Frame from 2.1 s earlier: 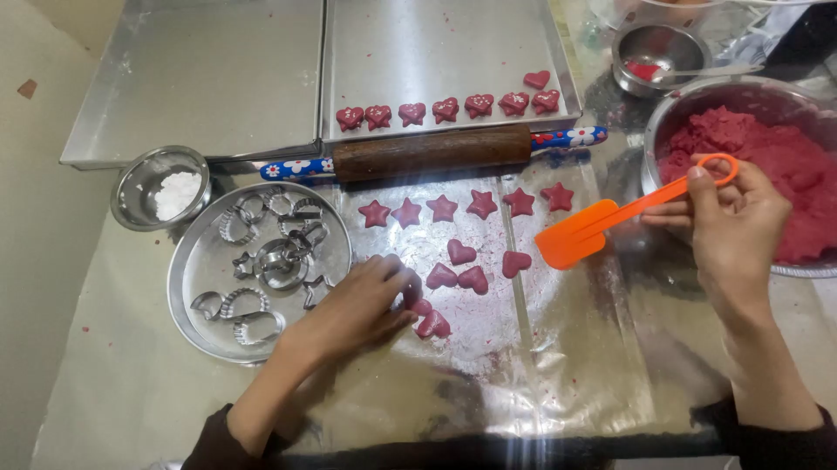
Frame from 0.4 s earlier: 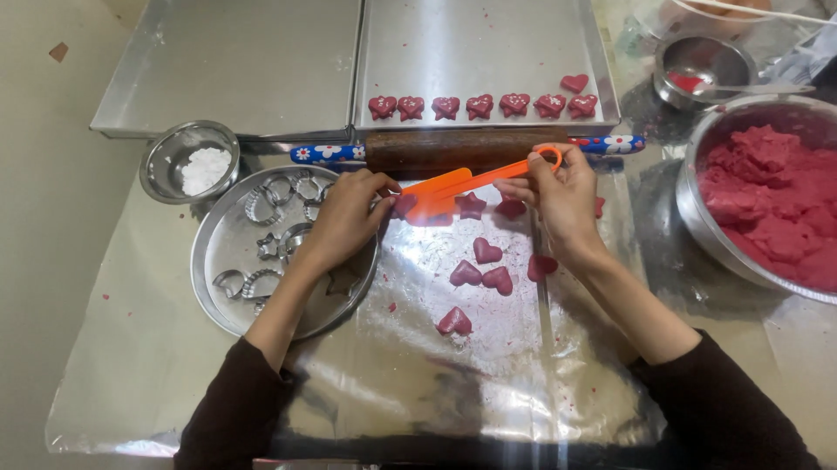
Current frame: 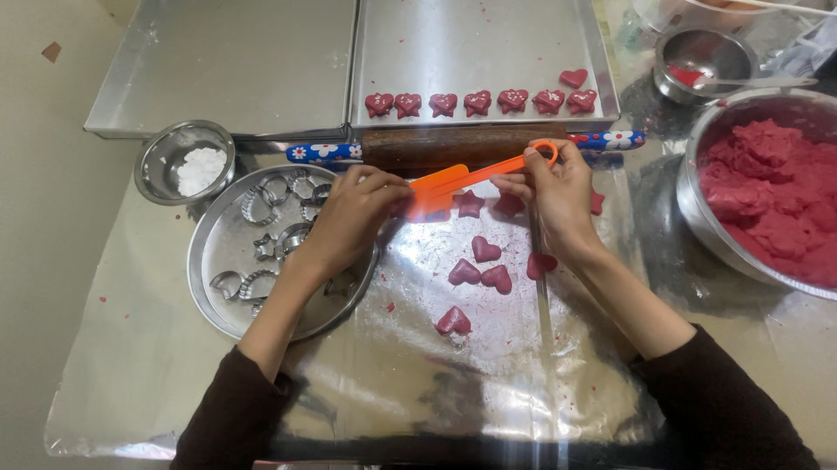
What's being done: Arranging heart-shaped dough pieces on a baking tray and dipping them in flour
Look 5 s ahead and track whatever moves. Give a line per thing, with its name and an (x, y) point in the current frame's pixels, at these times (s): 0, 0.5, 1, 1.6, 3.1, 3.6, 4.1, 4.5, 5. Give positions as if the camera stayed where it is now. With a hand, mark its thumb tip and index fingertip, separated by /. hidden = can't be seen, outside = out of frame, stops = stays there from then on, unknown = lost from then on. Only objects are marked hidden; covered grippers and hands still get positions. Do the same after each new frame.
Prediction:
orange spatula: (476, 178) (474, 179) (512, 175) (551, 242) (530, 256) (515, 187) (507, 168) (513, 169) (561, 184)
red dough heart: (452, 321) (452, 321) (452, 321) (452, 321) (458, 312) (438, 215) (432, 202) stops
left hand: (399, 213)/(412, 199) (402, 214)/(409, 199) (402, 213)/(415, 181) (426, 253)/(418, 241) (448, 330)/(450, 305) (419, 238)/(433, 190) (429, 215)/(437, 201) (427, 218)/(436, 199) (428, 243)/(441, 202)
right hand: (530, 152)/(531, 143) (534, 153)/(538, 143) (585, 138)/(589, 122) (599, 174)/(592, 159) (573, 203)/(566, 192) (584, 143)/(581, 131) (569, 126)/(566, 111) (577, 127)/(581, 108) (632, 133)/(639, 109)

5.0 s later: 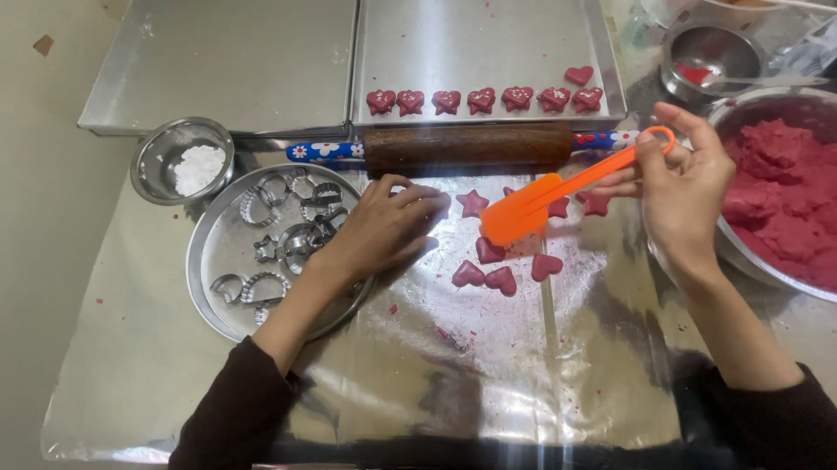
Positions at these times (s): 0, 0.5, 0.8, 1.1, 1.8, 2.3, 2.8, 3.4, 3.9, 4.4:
orange spatula: (570, 185) (616, 218) (672, 208) (663, 218) (649, 222) (609, 252) (576, 272) (572, 276) (557, 253) (556, 169)
red dough heart: (545, 266) (545, 266) (545, 266) (545, 266) (545, 266) (532, 305) (510, 335) (483, 323) (481, 297) (473, 199)
left hand: (434, 244)/(447, 202) (440, 282)/(447, 260) (473, 308)/(472, 300) (511, 363)/(520, 352) (504, 341)/(509, 336) (505, 317)/(515, 295) (512, 340)/(516, 333) (476, 343)/(474, 310) (481, 314)/(471, 297) (464, 216)/(466, 191)
right hand: (646, 134)/(652, 109) (708, 170)/(720, 148) (789, 155)/(802, 138) (775, 165)/(792, 161) (750, 174)/(763, 169) (677, 187)/(688, 173) (623, 202)/(643, 191) (624, 206)/(630, 201) (621, 195)/(623, 181) (641, 122)/(643, 108)

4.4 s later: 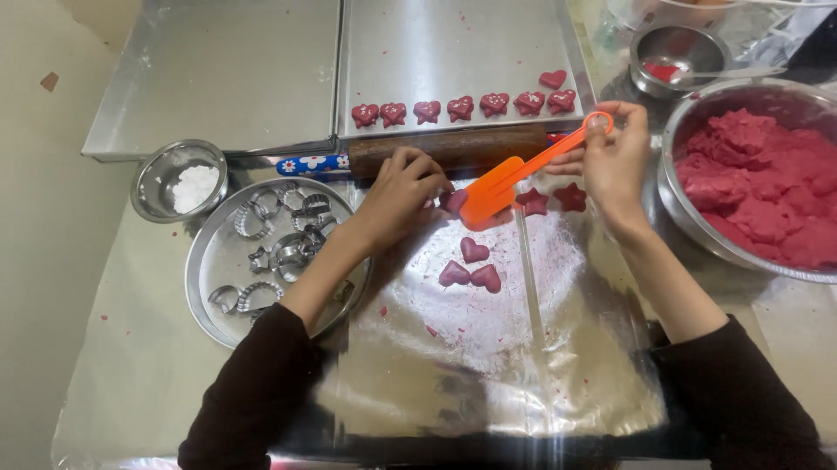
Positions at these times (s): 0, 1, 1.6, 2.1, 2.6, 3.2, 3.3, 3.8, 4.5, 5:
orange spatula: (530, 168) (572, 154) (576, 209) (578, 223) (575, 234) (557, 246) (556, 246) (539, 253) (521, 253) (555, 206)
red dough heart: (454, 274) (454, 274) (454, 274) (454, 274) (451, 281) (451, 297) (453, 288) (451, 294) (435, 295) (475, 237)
left hand: (446, 218)/(446, 194) (464, 208)/(472, 189) (446, 230)/(456, 203) (450, 287)/(446, 267) (459, 288)/(441, 284) (446, 288)/(439, 289) (444, 283)/(424, 291) (452, 308)/(439, 297) (431, 321)/(438, 289) (484, 264)/(484, 216)
right hand: (604, 119)/(606, 105) (654, 96)/(656, 85) (655, 151)/(660, 138) (648, 161)/(649, 154) (636, 168)/(637, 164) (611, 176)/(610, 172) (610, 177)/(610, 173) (591, 195)/(602, 188) (581, 205)/(586, 190) (633, 167)/(639, 163)

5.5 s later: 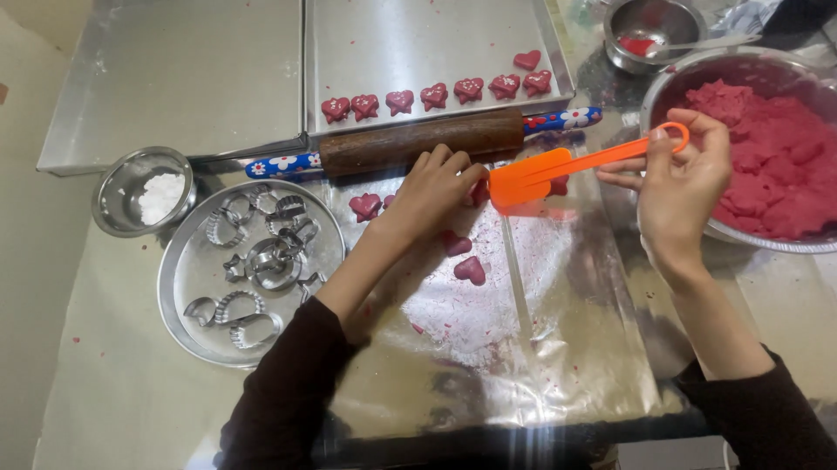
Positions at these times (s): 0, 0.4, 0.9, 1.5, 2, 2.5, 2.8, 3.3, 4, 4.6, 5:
orange spatula: (581, 163) (607, 153) (568, 170) (550, 200) (545, 200) (664, 140) (677, 137) (661, 144) (626, 167) (548, 215) (548, 214)
red dough heart: (455, 244) (455, 244) (455, 244) (458, 243) (459, 237) (522, 183) (519, 186) (519, 189) (510, 189) stops
left hand: (465, 188)/(479, 177) (469, 192)/(484, 180) (460, 199)/(474, 196) (454, 252)/(462, 237) (459, 252)/(452, 239) (514, 181)/(512, 169) (517, 192)/(510, 171) (526, 198)/(522, 171) (485, 228)/(495, 201) (483, 289)/(459, 273) (478, 285)/(461, 272)
right hand: (662, 128)/(671, 122) (701, 119)/(714, 110) (652, 134)/(659, 130) (621, 149)/(620, 143) (623, 159)/(622, 143) (781, 115)/(787, 102) (800, 110)/(808, 100) (777, 109)/(782, 101) (727, 116)/(729, 109) (606, 155)/(603, 150) (618, 158)/(612, 143)

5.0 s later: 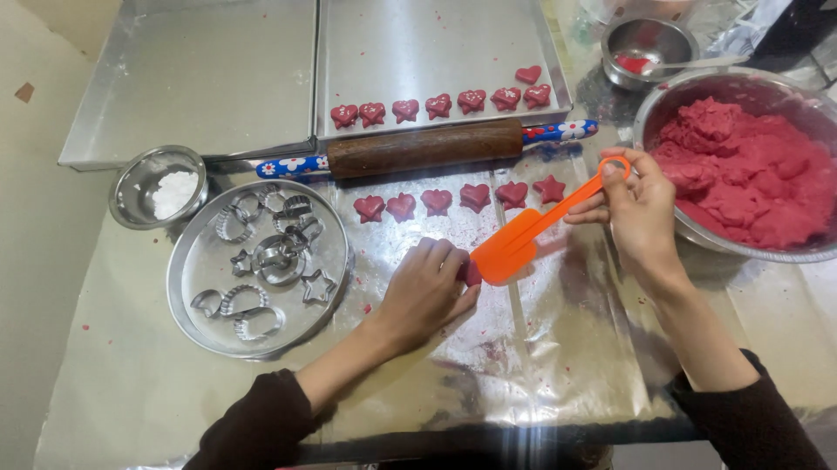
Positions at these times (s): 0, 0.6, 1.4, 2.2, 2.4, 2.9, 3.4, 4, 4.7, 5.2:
orange spatula: (547, 219) (562, 213) (547, 220) (637, 135) (640, 133) (677, 122) (667, 144) (613, 225) (572, 296) (565, 293)
red dough heart: (469, 273) (460, 271) (477, 268) (553, 186) (555, 186) (553, 189) stops
left hand: (477, 285)/(462, 272) (465, 287)/(439, 270) (471, 276)/(472, 259) (545, 189)/(549, 171) (550, 196)/(560, 175) (551, 202)/(568, 162) (519, 203)/(544, 184) (361, 266)/(349, 230) (363, 268)/(358, 247) (343, 277)/(334, 251)
right hand: (614, 166)/(609, 152) (634, 157)/(630, 142) (602, 163)/(600, 158) (715, 76)/(712, 74) (718, 72)/(713, 71) (767, 56)/(764, 50) (772, 84)/(771, 77) (688, 172)/(679, 153) (629, 264)/(627, 250) (620, 258)/(627, 240)

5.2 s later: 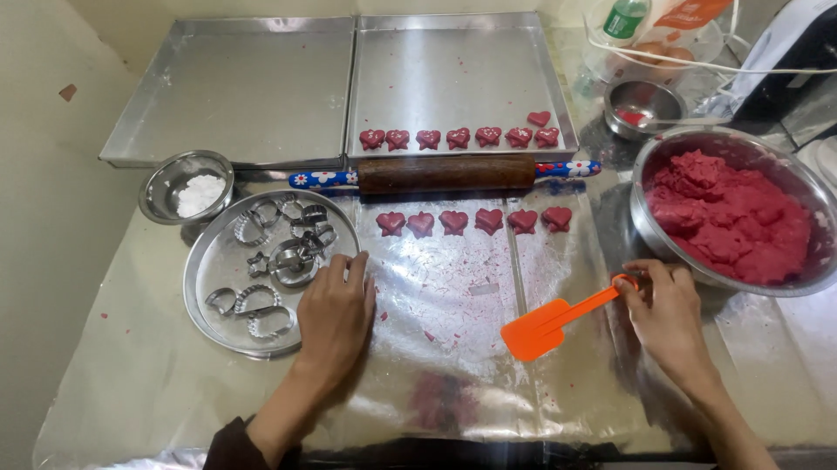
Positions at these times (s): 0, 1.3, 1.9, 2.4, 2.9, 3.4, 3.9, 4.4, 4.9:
small steel bowl of flour: (187, 187) (187, 187) (193, 185) (221, 189) (442, 290) (472, 321) (473, 319) (472, 320) (448, 321)
left hand: (368, 280)/(363, 256) (358, 233)/(351, 217) (164, 201)/(122, 215) (188, 209)/(175, 186) (395, 278)/(410, 251) (428, 319)/(442, 283) (433, 316)/(439, 279) (432, 317)/(440, 276) (401, 318)/(417, 272)
right hand: (621, 284)/(628, 268) (562, 293)/(560, 265) (545, 286)/(544, 270) (541, 287)/(537, 271) (539, 274)/(533, 256) (491, 293)/(495, 291) (486, 303)/(490, 297) (486, 296)/(491, 293) (409, 219)/(412, 216)

